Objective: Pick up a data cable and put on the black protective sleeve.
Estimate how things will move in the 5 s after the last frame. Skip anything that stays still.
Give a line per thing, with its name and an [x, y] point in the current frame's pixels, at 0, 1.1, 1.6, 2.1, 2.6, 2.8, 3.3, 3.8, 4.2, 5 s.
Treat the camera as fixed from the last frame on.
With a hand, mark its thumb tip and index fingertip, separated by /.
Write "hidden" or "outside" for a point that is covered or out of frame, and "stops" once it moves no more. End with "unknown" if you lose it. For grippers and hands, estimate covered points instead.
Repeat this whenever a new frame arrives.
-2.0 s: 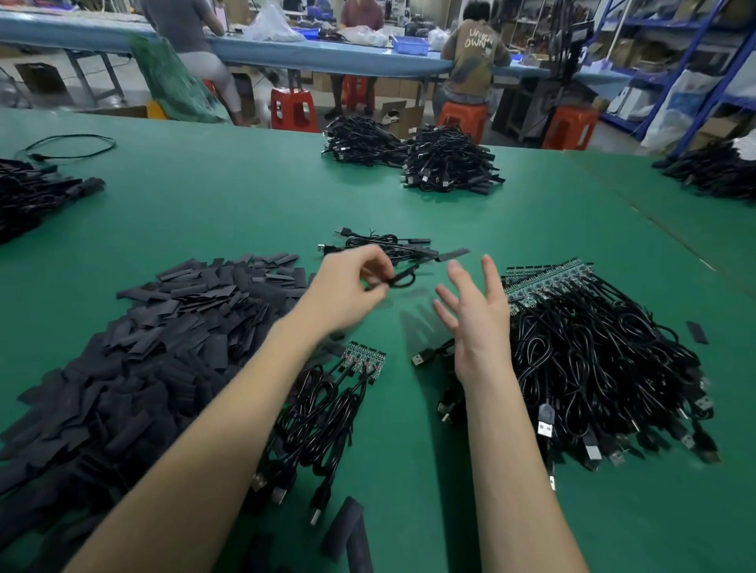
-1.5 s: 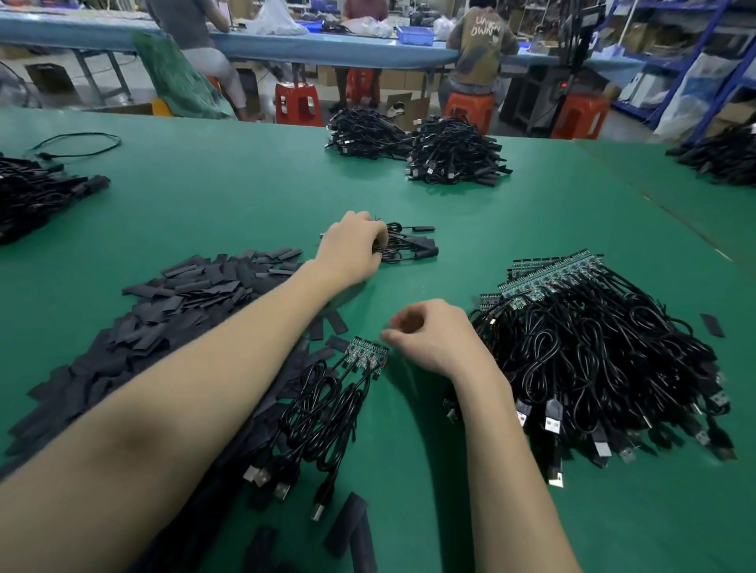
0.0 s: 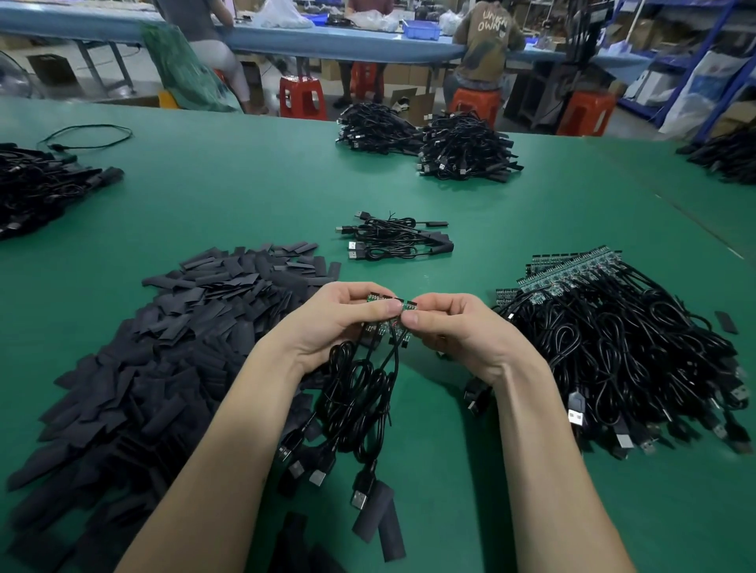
black USB data cable: [373, 416] [393, 388] [392, 392] [391, 395] [370, 378] [370, 379] [368, 388] [370, 393] [372, 381] [374, 376]
black USB data cable: [351, 404] [391, 418] stops
black USB data cable: [337, 395] hidden hidden hidden [356, 408] stops
black USB data cable: [325, 390] hidden hidden hidden [340, 399] stops
black protective sleeve: hidden hidden hidden hidden [434, 277] [431, 273] [424, 282] [424, 306] [416, 298] [423, 295]
left hand: [402, 311]/[403, 305] [424, 306]/[416, 301] unknown
right hand: [400, 324]/[408, 317] [426, 264]/[436, 262] unknown

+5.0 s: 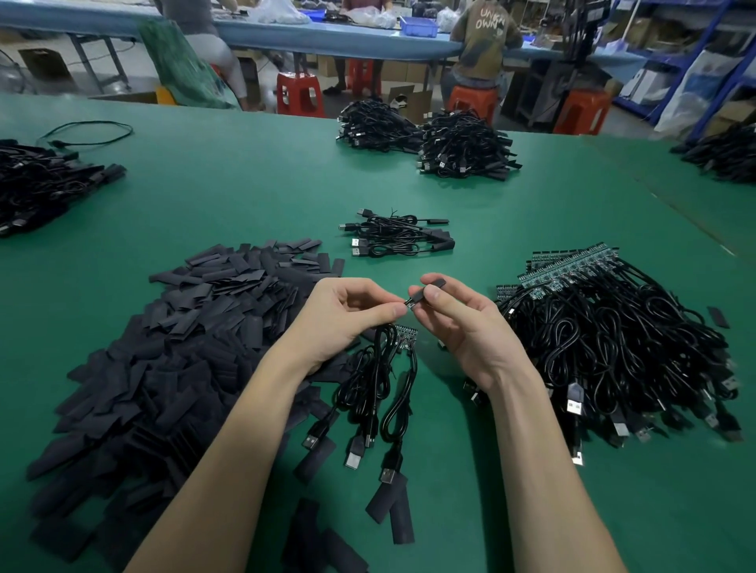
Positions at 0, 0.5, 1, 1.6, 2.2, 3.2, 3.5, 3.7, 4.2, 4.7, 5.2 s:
black USB data cable: [382, 369] [381, 369] [386, 369] [390, 358] [393, 353] [413, 235] hidden hidden hidden hidden hidden
black USB data cable: [399, 411] [399, 411] [399, 411] [399, 411] [399, 411] [399, 411] [399, 411] [403, 416] [406, 412] [411, 409] [408, 385]
black USB data cable: [363, 402] [363, 402] [363, 402] [363, 402] [363, 402] [363, 402] [363, 402] [363, 395] [369, 392] [382, 395] [382, 400]
black USB data cable: [346, 393] [346, 393] [346, 393] [346, 393] [346, 393] [346, 393] [346, 393] [347, 395] [353, 387] [364, 385] [363, 395]
black protective sleeve: [428, 291] [429, 291] [427, 289] [424, 281] [425, 277] [443, 235] hidden hidden hidden hidden hidden
left hand: [405, 313]/[404, 306] [406, 313]/[408, 304] [412, 313]/[412, 304] [414, 306]/[406, 295] [417, 301]/[401, 290] [398, 247]/[400, 239] [404, 296]/[399, 292] [399, 310]/[390, 305] [410, 304]/[411, 303] [414, 304]/[418, 302] [421, 306]/[421, 297]
right hand: [428, 291]/[422, 280] [426, 293]/[421, 286] [423, 291]/[414, 287] [420, 281]/[424, 259] [421, 276]/[428, 257] [417, 298]/[415, 300] [401, 342]/[417, 323] [404, 348]/[414, 319] [415, 306]/[420, 305] [428, 304]/[429, 302] [417, 279]/[425, 281]

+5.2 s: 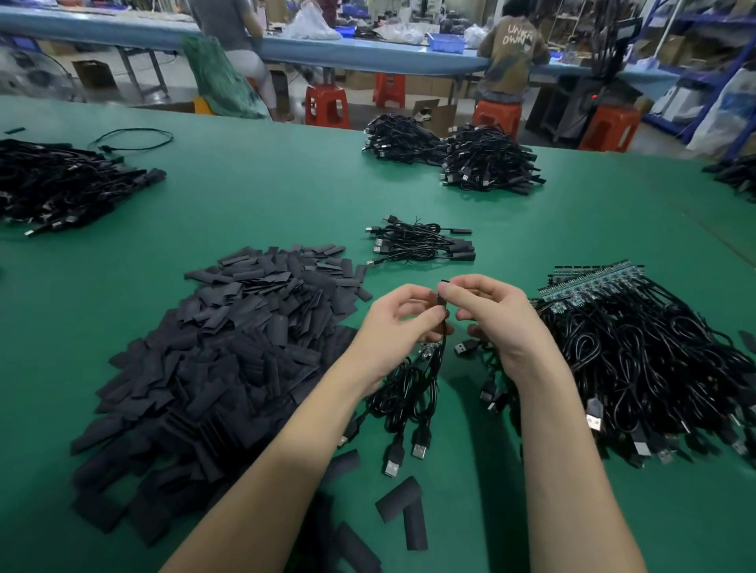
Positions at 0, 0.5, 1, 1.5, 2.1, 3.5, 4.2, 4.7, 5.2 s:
black USB data cable: [428, 388] [420, 394] [421, 386] [416, 391] [411, 391] [402, 370] [400, 365] stops
black protective sleeve: hidden hidden [405, 233] [463, 273] [453, 284] [445, 288] [443, 291] [432, 284] [432, 287]
left hand: [441, 313]/[442, 305] [422, 328]/[433, 312] [429, 314]/[427, 306] [427, 320]/[427, 310] [421, 321]/[428, 313] [421, 314]/[419, 302] [424, 314]/[425, 301] [427, 308]/[413, 298] [424, 304]/[411, 295]
right hand: [439, 286]/[446, 289] [365, 291]/[377, 278] [395, 267]/[401, 264] [450, 282]/[451, 266] [446, 287]/[444, 274] [441, 294]/[435, 286] [438, 294]/[432, 290] [426, 289]/[430, 270] [433, 282]/[437, 269]

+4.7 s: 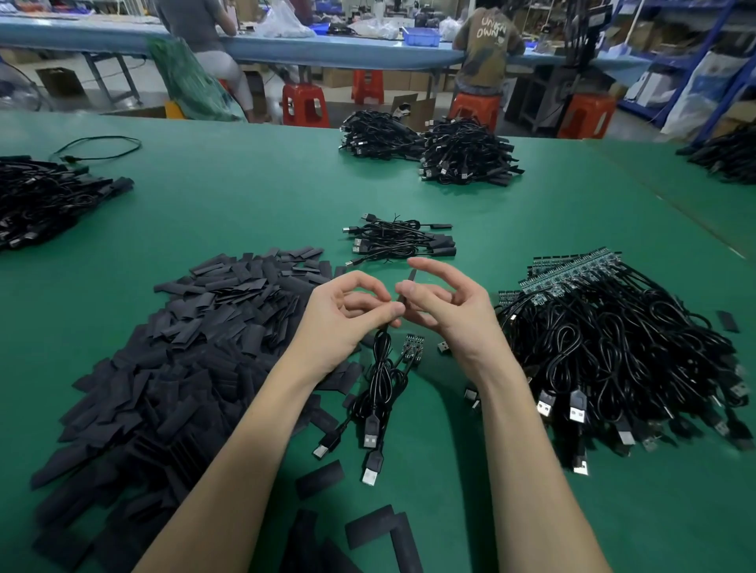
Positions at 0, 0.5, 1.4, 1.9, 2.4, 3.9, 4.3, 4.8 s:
black USB data cable: [382, 369] [381, 365] [412, 291] [408, 257] [404, 250] hidden hidden hidden
black USB data cable: [383, 404] [383, 404] [383, 404] [383, 404] [385, 407] [404, 388] [414, 361] [403, 367]
black USB data cable: [361, 404] [361, 404] [361, 404] [361, 404] [364, 407] [385, 392] [374, 408] [374, 408]
black protective sleeve: [409, 284] [409, 287] [456, 253] [452, 266] [441, 263] [441, 263] hidden hidden
left hand: [404, 309]/[389, 300] [401, 305]/[387, 297] [419, 315]/[406, 292] [399, 257]/[409, 248] [404, 276]/[398, 269] [416, 317]/[429, 313] [418, 299]/[419, 299] [413, 309]/[412, 303]
right hand: [403, 289]/[406, 269] [409, 281]/[412, 267] [467, 244]/[475, 235] [454, 267]/[461, 262] [406, 356]/[412, 343] [423, 293]/[431, 298] [430, 271]/[436, 278] [330, 265]/[334, 268]

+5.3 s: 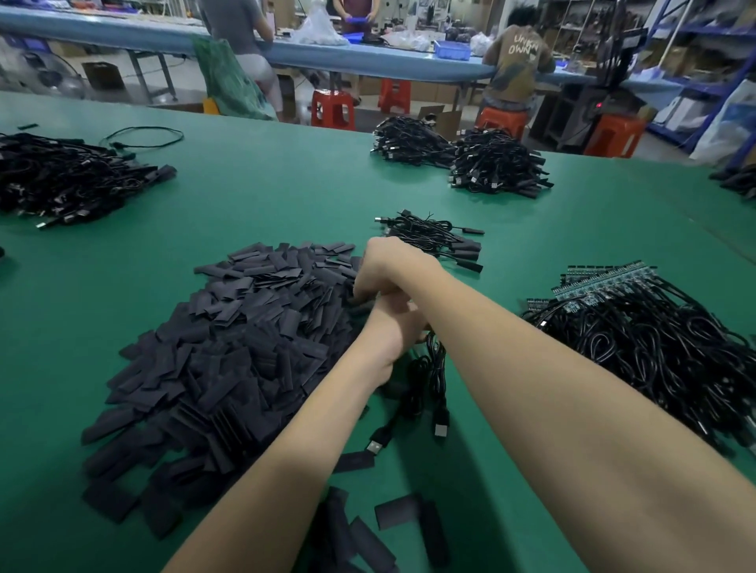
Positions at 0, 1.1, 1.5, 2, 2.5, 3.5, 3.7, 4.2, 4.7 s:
black USB data cable: [437, 369] [421, 347] [417, 346] [413, 353] [417, 342] [418, 338] [419, 335] [419, 333] [445, 310]
black protective sleeve: hidden [478, 265] [477, 264] [472, 281] [460, 277] [452, 276] [441, 277] [442, 276] [475, 258]
left hand: [416, 313]/[421, 297] [430, 290]/[436, 290] [430, 294]/[436, 291] [427, 304]/[435, 299] [432, 295]/[422, 284] [437, 297]/[431, 289] [434, 292]/[428, 286] [436, 291]/[429, 286] [460, 319]/[434, 299]
right hand: [359, 294]/[369, 284] [460, 276]/[459, 261] [462, 274]/[460, 257] [455, 291]/[457, 271] [455, 282]/[449, 268] [439, 280]/[437, 274] [442, 269]/[445, 252] [442, 269]/[447, 255] [477, 250]/[483, 239]

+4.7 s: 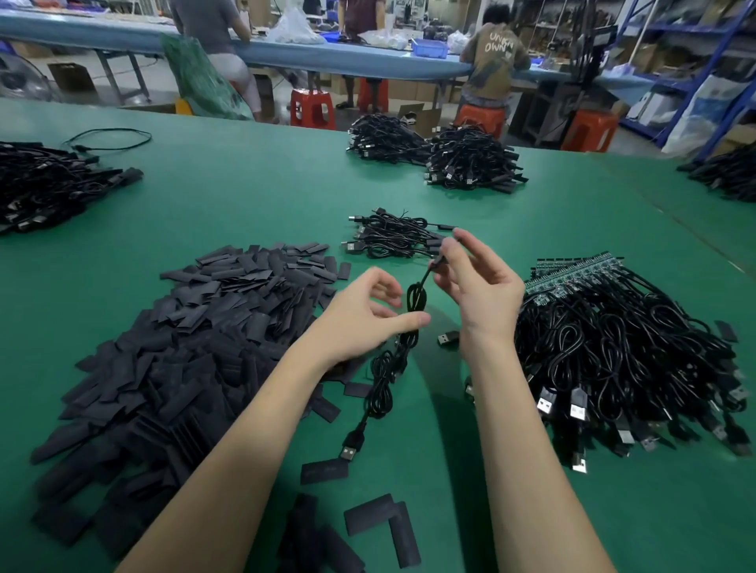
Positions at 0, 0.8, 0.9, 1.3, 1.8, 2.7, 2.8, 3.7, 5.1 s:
black USB data cable: [413, 307] [412, 234] [410, 233] [405, 235] hidden hidden hidden hidden hidden
black USB data cable: [379, 396] [379, 396] [379, 396] [379, 390] [364, 358] [347, 350] [348, 350] [355, 351] [357, 354]
black protective sleeve: hidden [375, 336] [375, 336] [375, 336] [375, 336] [368, 331] [370, 330] [409, 275] [424, 281]
left hand: [429, 316]/[404, 297] [396, 233]/[402, 224] [387, 235]/[393, 225] [381, 253]/[379, 244] [389, 289]/[392, 288] [364, 292]/[364, 278] [366, 293]/[366, 279] [387, 300]/[395, 284] [398, 309]/[399, 299]
right hand: [444, 246]/[450, 235] [481, 249]/[487, 245] [469, 255]/[472, 251] [391, 341]/[393, 321] [389, 300]/[399, 280] [375, 335]/[375, 332] [380, 330]/[376, 330] [400, 284]/[410, 276] [422, 283]/[418, 273]

